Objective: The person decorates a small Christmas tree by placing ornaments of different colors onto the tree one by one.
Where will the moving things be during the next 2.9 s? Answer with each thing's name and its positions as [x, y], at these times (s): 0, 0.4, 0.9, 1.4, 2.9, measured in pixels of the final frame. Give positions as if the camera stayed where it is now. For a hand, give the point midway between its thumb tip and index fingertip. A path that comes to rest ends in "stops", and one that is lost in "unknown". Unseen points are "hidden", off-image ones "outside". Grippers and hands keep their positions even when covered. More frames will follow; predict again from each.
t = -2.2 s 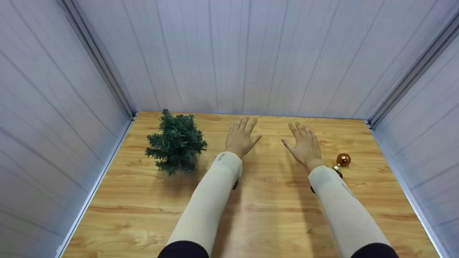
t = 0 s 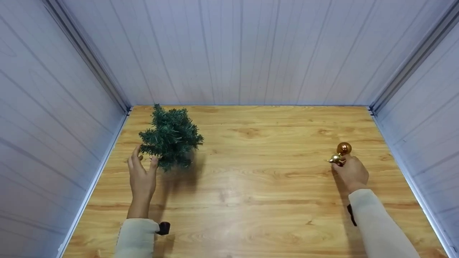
small red ball ornament: [341, 163] [339, 162] [342, 167] [346, 171] [337, 169]

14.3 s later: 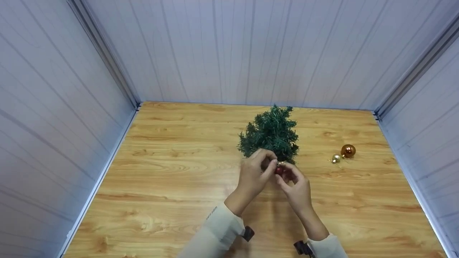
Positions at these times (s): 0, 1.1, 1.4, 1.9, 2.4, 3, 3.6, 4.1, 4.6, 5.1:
small red ball ornament: [280, 170] [266, 186] [266, 186] [266, 178] [270, 172] [272, 170] [272, 168] [273, 168] hidden hidden
left hand: [274, 158] [276, 154] [260, 175] [266, 180] [271, 173] [271, 170] [273, 167] [273, 166] [271, 161] [273, 159]
right hand: [275, 169] [277, 156] [282, 168] [270, 181] [273, 173] [274, 170] stops

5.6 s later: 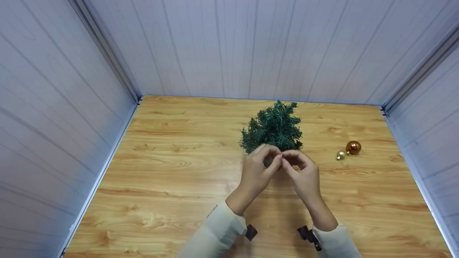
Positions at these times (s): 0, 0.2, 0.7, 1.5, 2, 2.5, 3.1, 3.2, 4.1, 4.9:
left hand: [279, 153] [280, 151] [280, 146] [276, 139] [275, 138] [275, 138] [278, 141] [277, 141] [276, 142] [259, 148]
right hand: [279, 156] [281, 154] [283, 147] [282, 141] [281, 142] [283, 141] [283, 144] [283, 144] [284, 141] [321, 136]

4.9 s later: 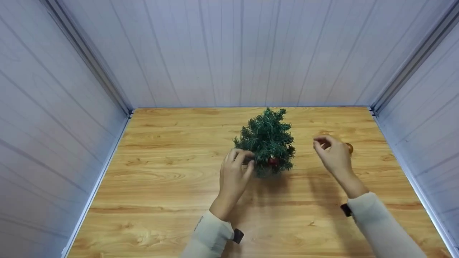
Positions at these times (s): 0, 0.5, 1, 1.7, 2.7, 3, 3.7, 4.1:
small pale gold ball ornament: [333, 158] [333, 158] [333, 158] [327, 159] [326, 157] [326, 157] [331, 164] [333, 167]
left hand: [251, 156] [249, 157] [249, 159] [250, 158] [251, 159] [252, 160] [256, 163] [258, 165]
right hand: [312, 141] [331, 151] [334, 156] [327, 158] [323, 156] [323, 157] [328, 164] [330, 165]

